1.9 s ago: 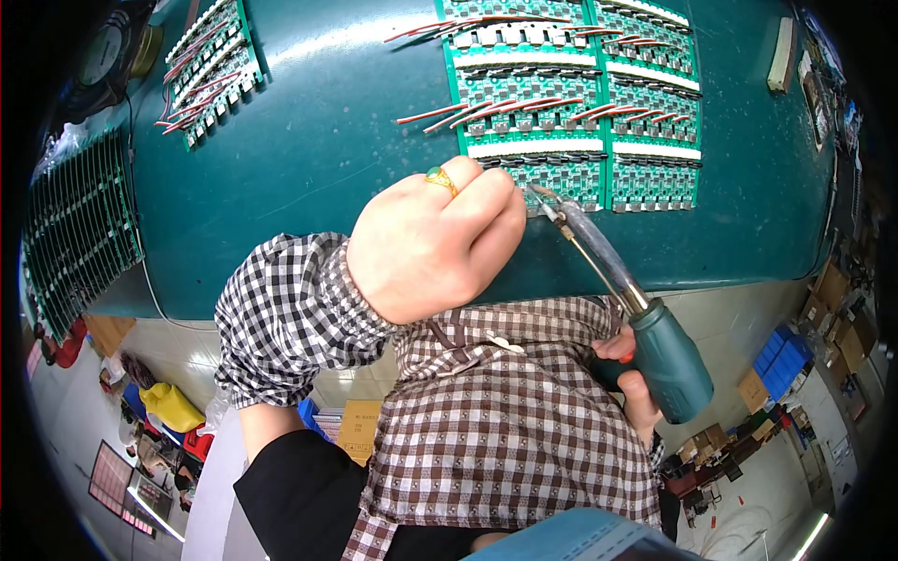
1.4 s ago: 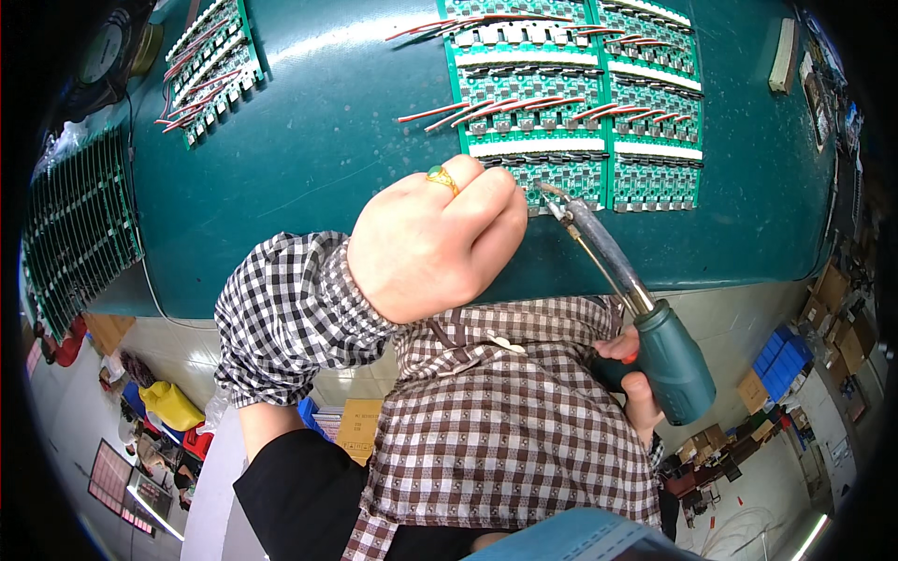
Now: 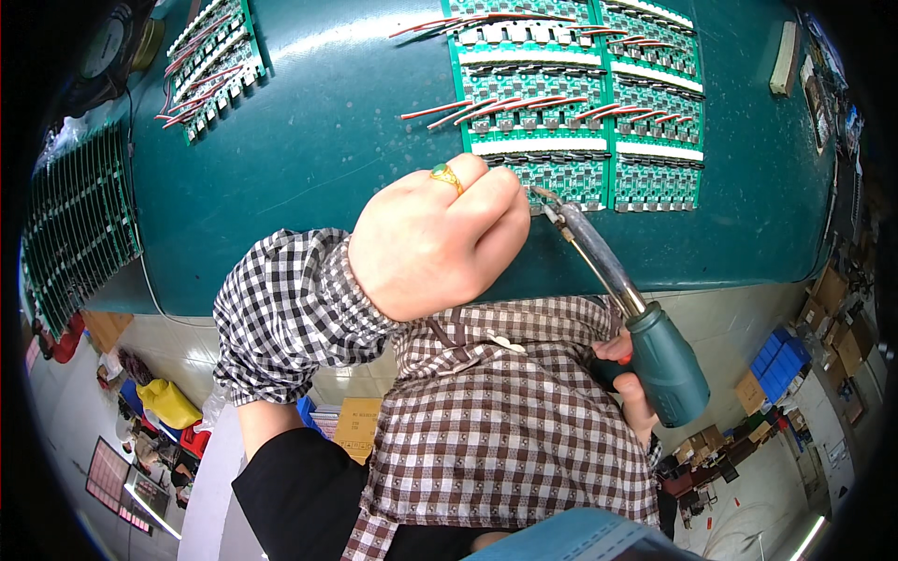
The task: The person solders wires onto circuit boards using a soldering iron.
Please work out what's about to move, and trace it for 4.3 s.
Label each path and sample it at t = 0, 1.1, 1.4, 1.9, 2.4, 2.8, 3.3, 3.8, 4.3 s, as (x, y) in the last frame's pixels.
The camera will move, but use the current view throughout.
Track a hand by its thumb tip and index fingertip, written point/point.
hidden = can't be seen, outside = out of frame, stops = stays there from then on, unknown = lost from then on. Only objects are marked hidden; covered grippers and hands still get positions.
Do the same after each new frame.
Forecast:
teal soldering gun: (651, 325) (650, 324) (657, 328) (655, 328) (653, 325) (655, 328) (668, 321) (726, 281) (717, 283)
right hand: (601, 384)/(608, 348) (603, 383)/(610, 347) (608, 388)/(612, 347) (608, 386)/(611, 346) (607, 386)/(612, 343) (607, 385)/(615, 341) (624, 386)/(623, 332) (711, 339)/(682, 284) (704, 339)/(679, 279)

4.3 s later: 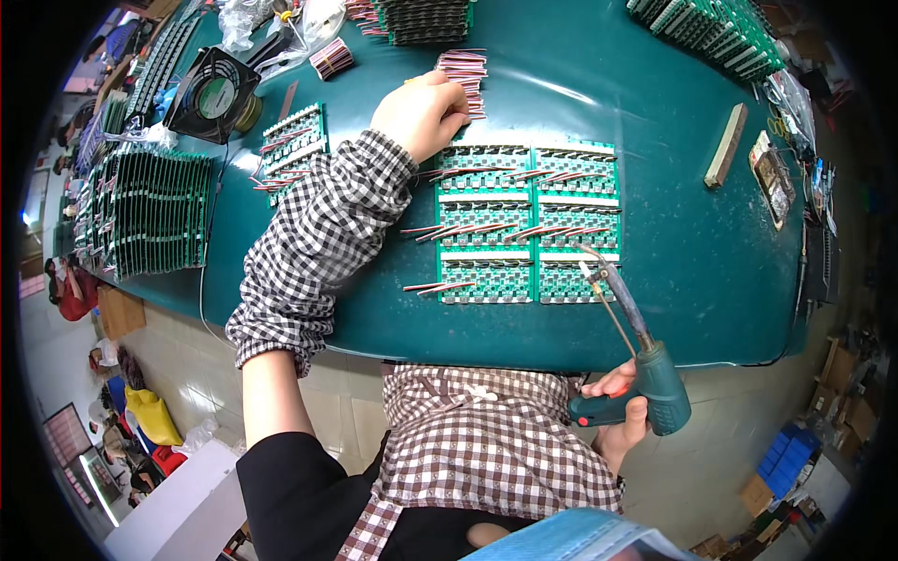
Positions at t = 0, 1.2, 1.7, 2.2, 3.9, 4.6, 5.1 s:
teal soldering gun: (652, 359) (635, 383) (613, 393) (606, 396) stops
left hand: (462, 117)/(457, 110) (459, 315)/(488, 288) (468, 313)/(497, 288) (469, 303)/(493, 290) (473, 307)/(496, 293) stops
right hand: (639, 405)/(621, 362) (609, 437)/(595, 400) (582, 438)/(580, 399) (574, 440)/(576, 406) (555, 440)/(586, 397) (554, 442)/(585, 399) (569, 439)/(581, 401)

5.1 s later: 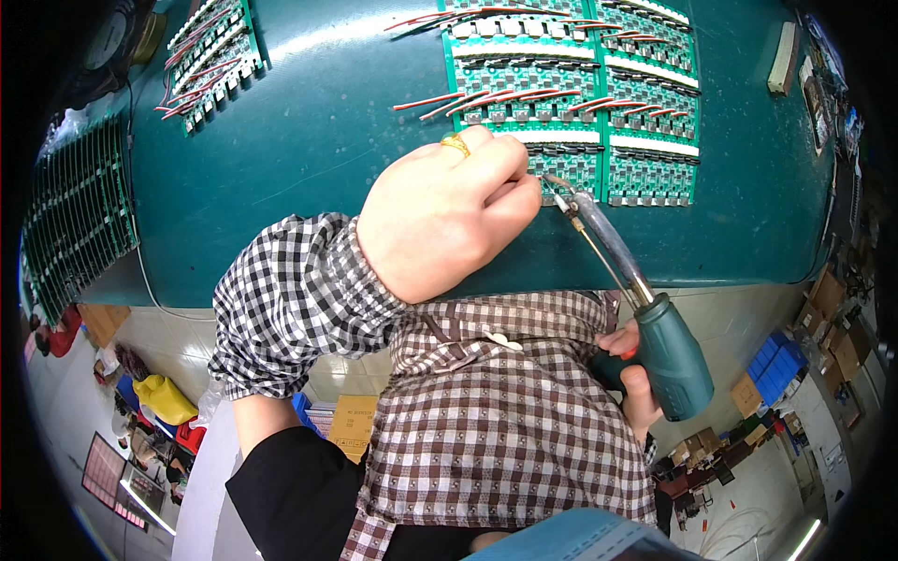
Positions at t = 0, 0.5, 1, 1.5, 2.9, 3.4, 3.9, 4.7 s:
right hand: (624, 376)/(626, 320) (629, 378)/(622, 335) (610, 380)/(628, 321) (613, 382)/(631, 317) (612, 381)/(626, 325) (628, 376)/(623, 331) (607, 382)/(628, 320) (625, 378)/(618, 337)

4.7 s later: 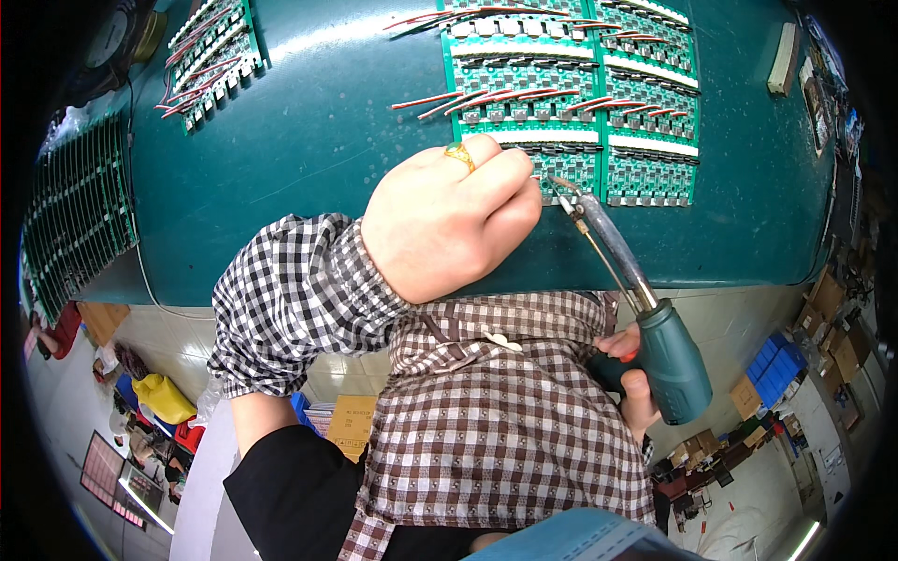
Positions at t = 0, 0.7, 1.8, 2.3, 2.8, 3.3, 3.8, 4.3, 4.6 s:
teal soldering gun: (659, 321) (847, 275) hidden (752, 255) (647, 318) (639, 318) stops
left hand: (494, 212)/(528, 186) (454, 208)/(493, 195) (495, 187)/(501, 171) (471, 197)/(497, 177) (468, 215)/(503, 191) (472, 216)/(506, 196) stops
right hand: (625, 379)/(619, 337) (829, 259)/(825, 244) unknown

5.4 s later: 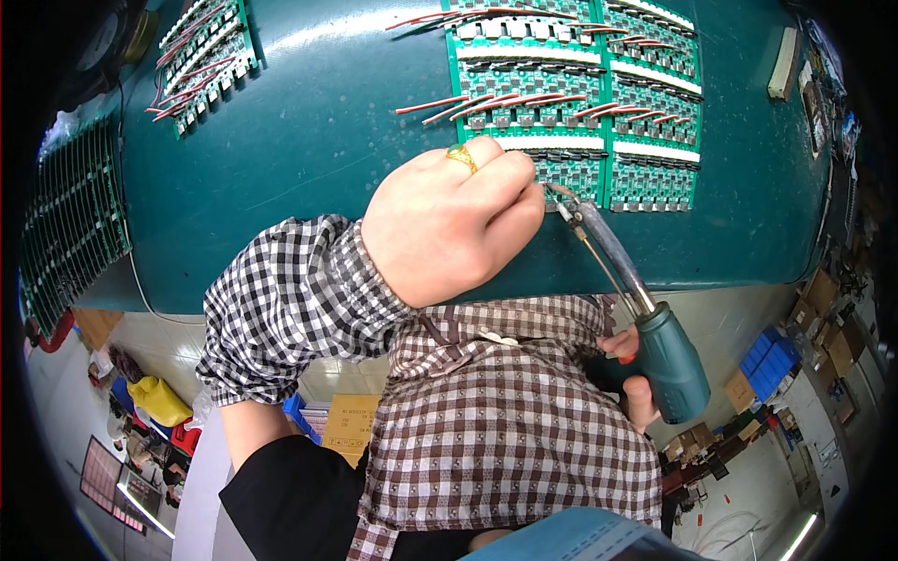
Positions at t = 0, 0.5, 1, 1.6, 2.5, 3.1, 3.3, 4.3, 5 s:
teal soldering gun: (658, 325) (662, 329) (657, 322) (651, 318) (694, 267) (671, 211) (650, 180) (765, 206) (839, 192)
short red, white and black wire: hidden hidden hidden hidden (583, 279) (592, 238) (562, 212) hidden (527, 214)
left hand: (496, 216)/(528, 189) (497, 215)/(527, 191) (489, 218)/(527, 190) (486, 220)/(528, 189) (521, 285)/(576, 296) (555, 261)/(575, 244) (541, 243)/(551, 218) (558, 199)/(555, 192) (527, 211)/(519, 204)
right hand: (615, 393)/(628, 331) (616, 399)/(632, 338) (623, 387)/(632, 326) (608, 383)/(624, 325) (648, 332)/(648, 248) (593, 226)/(622, 194) (577, 208)/(609, 174) (734, 218)/(732, 187) (829, 202)/(826, 201)

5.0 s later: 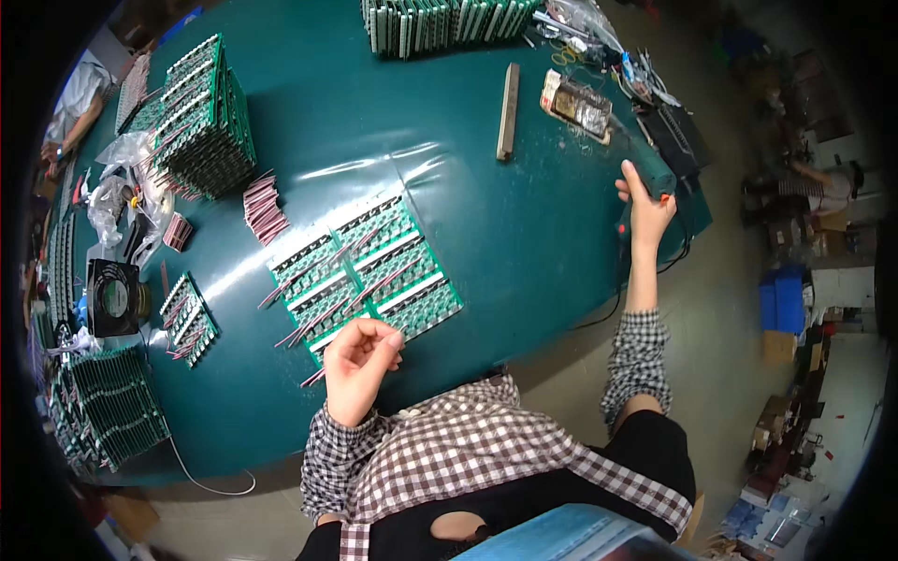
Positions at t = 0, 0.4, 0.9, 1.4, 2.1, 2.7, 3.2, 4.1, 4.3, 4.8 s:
teal soldering gun: (638, 150) (648, 204) (560, 299) (450, 312) (505, 337) (512, 357) (505, 370) (505, 379) (500, 382) (496, 385)
short red, white and black wire: (398, 339) (406, 335) (411, 352) (415, 370) hidden hidden hidden hidden hidden hidden
left hand: (396, 338)/(393, 336) (401, 344)/(396, 340) (403, 365)/(401, 357) (415, 382)/(407, 373) (343, 373)/(349, 346) (354, 369)/(359, 342) (358, 370)/(363, 343) stops
right hand: (633, 168)/(636, 168) (634, 223)/(629, 215) (564, 336)/(535, 314) (420, 363)/(428, 326) (490, 385)/(490, 337) (495, 408)/(497, 360) (492, 424)/(490, 387) (480, 432)/(495, 392) (473, 429)/(486, 410) (469, 431)/(481, 411)

